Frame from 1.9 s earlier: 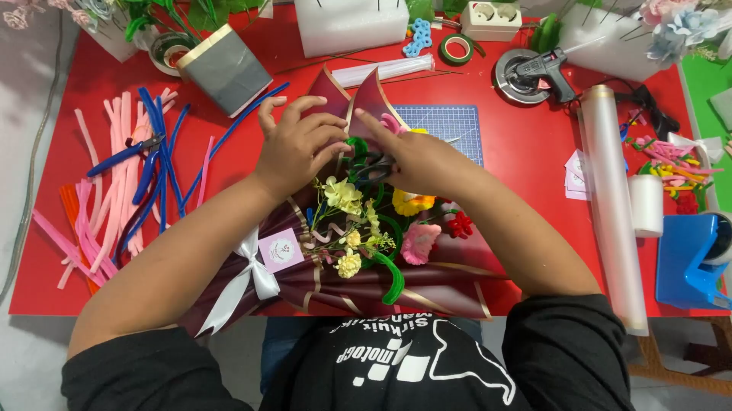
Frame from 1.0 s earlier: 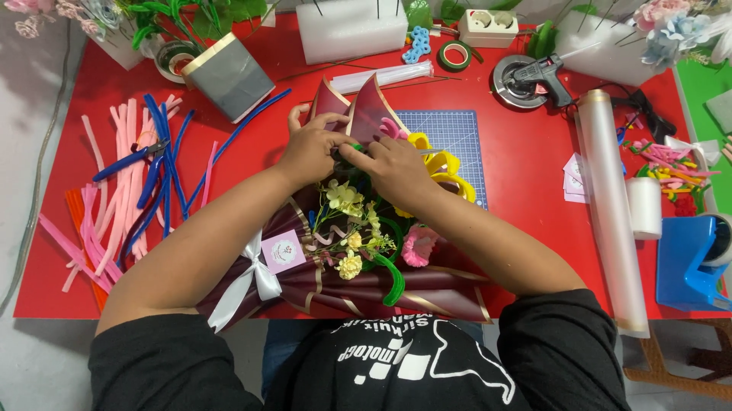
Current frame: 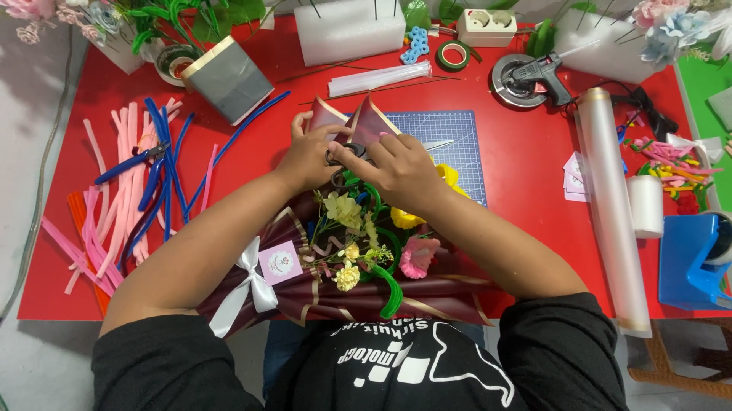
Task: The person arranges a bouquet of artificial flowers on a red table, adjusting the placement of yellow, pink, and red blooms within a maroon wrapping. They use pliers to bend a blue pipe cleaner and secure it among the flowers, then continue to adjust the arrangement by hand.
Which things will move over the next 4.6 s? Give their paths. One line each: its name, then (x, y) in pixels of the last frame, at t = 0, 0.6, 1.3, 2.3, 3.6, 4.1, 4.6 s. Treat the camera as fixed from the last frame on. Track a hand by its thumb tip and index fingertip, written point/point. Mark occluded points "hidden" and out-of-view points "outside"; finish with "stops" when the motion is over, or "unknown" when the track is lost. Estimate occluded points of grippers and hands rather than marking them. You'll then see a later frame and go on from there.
black-handled scissors: (387, 151) (390, 156) (457, 133) (544, 150) (537, 179) (536, 173) (533, 168)
left hand: (344, 161)/(347, 153) (338, 158)/(355, 151) (360, 164)/(363, 152) (325, 155)/(330, 139) (217, 299)/(205, 224) (234, 256)/(241, 240) (228, 305)/(249, 264)
right hand: (372, 157)/(338, 148) (370, 163)/(339, 148) (458, 123)/(444, 95) (547, 152)/(547, 127) (541, 182)/(531, 144) (546, 181)/(529, 149) (533, 181)/(526, 150)

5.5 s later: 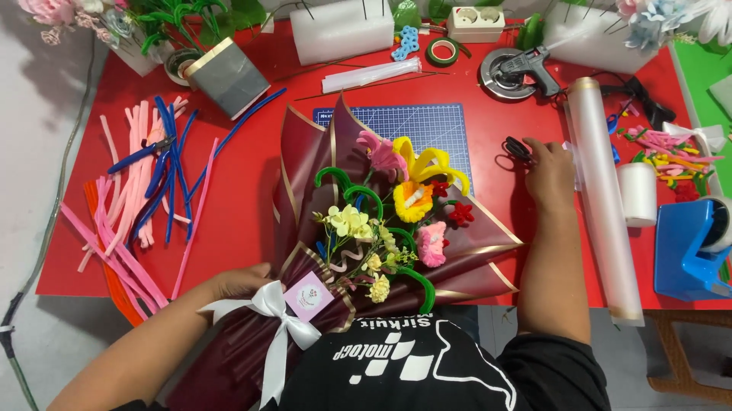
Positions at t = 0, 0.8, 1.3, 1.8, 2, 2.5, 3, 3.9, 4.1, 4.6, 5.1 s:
flower bouquet in maroon wrapping: (352, 251) (385, 124) (431, 128) (410, 191) (401, 201) (396, 205) (396, 205) (390, 207) (394, 209) (401, 209) (402, 207)
left hand: (284, 285)/(265, 281) (332, 200)/(346, 205) (420, 213)/(417, 188) (450, 255)/(449, 272) (452, 262)/(456, 275) (336, 327)/(370, 313) (265, 260)/(275, 250) (310, 225)/(309, 217) (350, 220)/(354, 206) (351, 204)/(349, 197) (356, 211)/(349, 210)
right hand: (531, 168)/(527, 141) (536, 148)/(530, 137) (485, 156)/(482, 151) (468, 160)/(463, 141) (455, 163)/(447, 142) (521, 144)/(518, 122) (351, 262)/(350, 241) (426, 223)/(428, 217) (404, 227)/(407, 223) (402, 236)/(407, 236) (412, 215)/(415, 208)

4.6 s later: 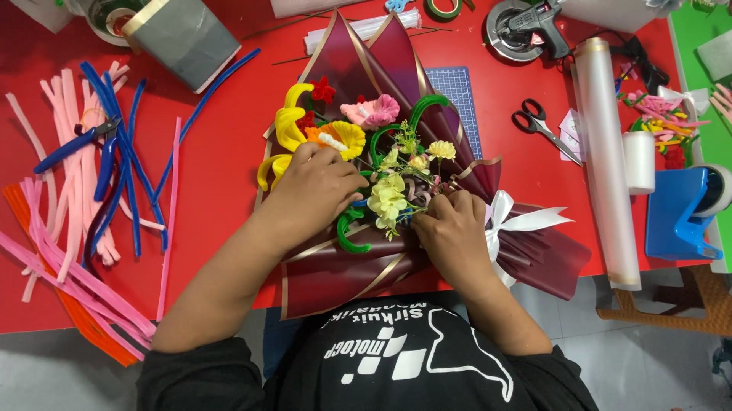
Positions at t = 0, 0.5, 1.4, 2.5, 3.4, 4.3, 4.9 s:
left hand: (361, 195)/(357, 187) (365, 201)/(355, 200) (316, 196)/(306, 183) (307, 184)/(297, 161) (305, 219)/(305, 197) (308, 228)/(308, 204) (366, 252)/(360, 234)
right hand: (414, 223)/(420, 223) (428, 202)/(433, 195) (419, 209)/(427, 206) (418, 214)/(420, 208) (398, 250)/(402, 231) (386, 239)/(394, 235) (395, 242)/(401, 238)

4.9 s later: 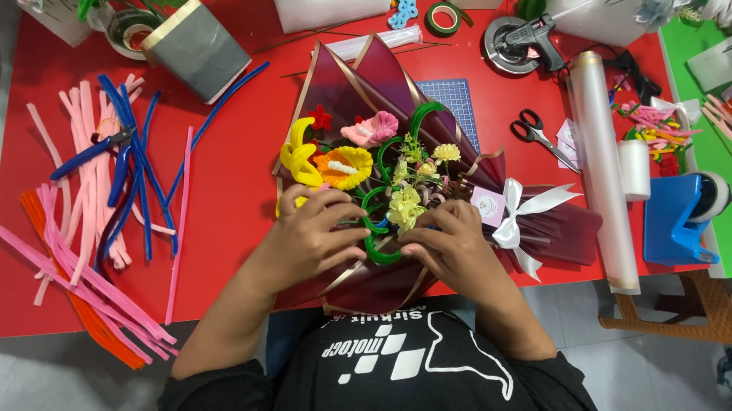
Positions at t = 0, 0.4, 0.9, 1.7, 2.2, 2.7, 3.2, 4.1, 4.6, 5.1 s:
flower bouquet in maroon wrapping: (423, 196) (422, 198) (419, 199) (421, 199) (420, 196) (419, 196) (424, 196) (424, 195) (439, 193) (445, 190)
left hand: (371, 252)/(365, 236) (307, 235)/(297, 212) (317, 237)/(320, 222) (329, 241)/(330, 224) (335, 248)/(339, 237) (328, 251)/(334, 238) (327, 252)/(335, 236) (336, 251)/(335, 238) (332, 241)/(340, 228) (328, 239)/(334, 233)
right hand: (399, 243)/(405, 240) (395, 215)/(397, 211) (326, 238)/(335, 221) (347, 246)/(354, 240) (351, 238)/(350, 230) (529, 184)/(524, 187) (527, 183)/(573, 150) (383, 232)/(379, 230) (679, 134)/(676, 129) (612, 131)/(603, 122)

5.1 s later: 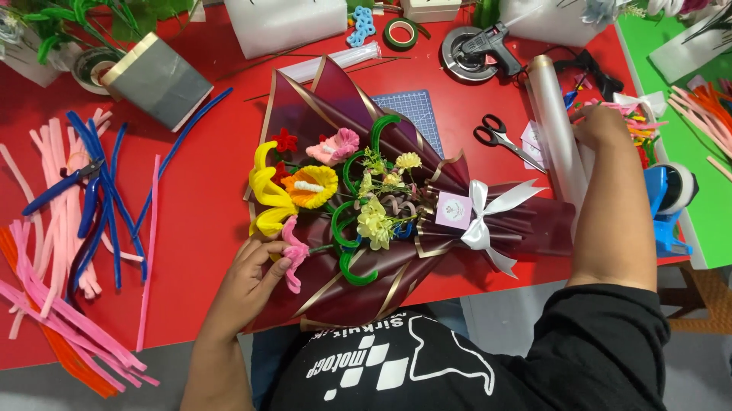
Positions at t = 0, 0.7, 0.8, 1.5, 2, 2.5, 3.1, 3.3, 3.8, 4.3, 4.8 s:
flower bouquet in maroon wrapping: (391, 205) (386, 210) (384, 208) (367, 219) (367, 219) (367, 219) (367, 219) (367, 219) (385, 207) stops
blue-handled pliers: (74, 183) (74, 183) (74, 183) (74, 183) (74, 174) (48, 157) (309, 262) (310, 246) (334, 233) (325, 237) (312, 246)
small pink pipe cleaner piece: hidden (598, 107) (607, 107) (544, 238) (522, 240) (470, 230) hidden hidden hidden hidden hidden
left hand: (288, 260)/(297, 253) (288, 262)/(295, 250) (289, 263)/(293, 248) (74, 214)/(67, 202) (46, 196)/(48, 205) (14, 202)/(6, 183) (303, 258)/(295, 248) (308, 269)/(288, 239) (282, 259)/(274, 249) (285, 250)/(287, 240) (281, 255)/(288, 244)
right hand: (578, 131)/(570, 123) (593, 96)/(606, 80) (588, 96)/(595, 80) (545, 234)/(552, 232) (524, 237)/(530, 234) (469, 237)/(474, 232) (311, 230)/(281, 216) (306, 216)/(264, 210) (331, 220)/(296, 220) (312, 245)/(307, 238) (300, 246)/(285, 246)

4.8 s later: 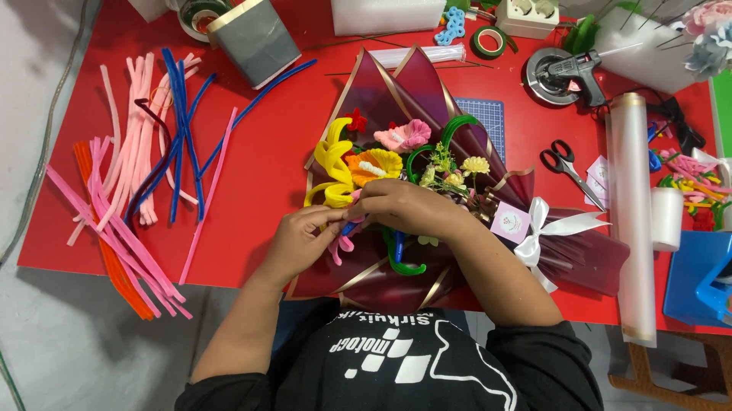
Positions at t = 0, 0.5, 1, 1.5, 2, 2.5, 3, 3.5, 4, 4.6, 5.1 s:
blue-handled pliers: (371, 224) (368, 226) (364, 226) (366, 225) (384, 214) (378, 241) (365, 239) (366, 240) (434, 205) (401, 262) hidden
left hand: (341, 225)/(350, 216) (340, 224)/(342, 220) (346, 221)/(348, 216) (347, 215)/(347, 212) (335, 219)/(346, 194) (340, 236)/(341, 223) (340, 231)/(340, 227) (341, 230)/(341, 226) (318, 236)/(324, 218) (335, 237)/(344, 226) (330, 236)/(342, 231)
right hand: (361, 221)/(349, 217) (356, 222)/(339, 217) (354, 221)/(348, 222) (357, 214)/(351, 216) (373, 214)/(353, 194) (360, 236)/(338, 235) (344, 238)/(339, 233) (353, 230)/(341, 233) (420, 199)/(423, 175) (375, 241)/(359, 238) (338, 252)/(338, 241)

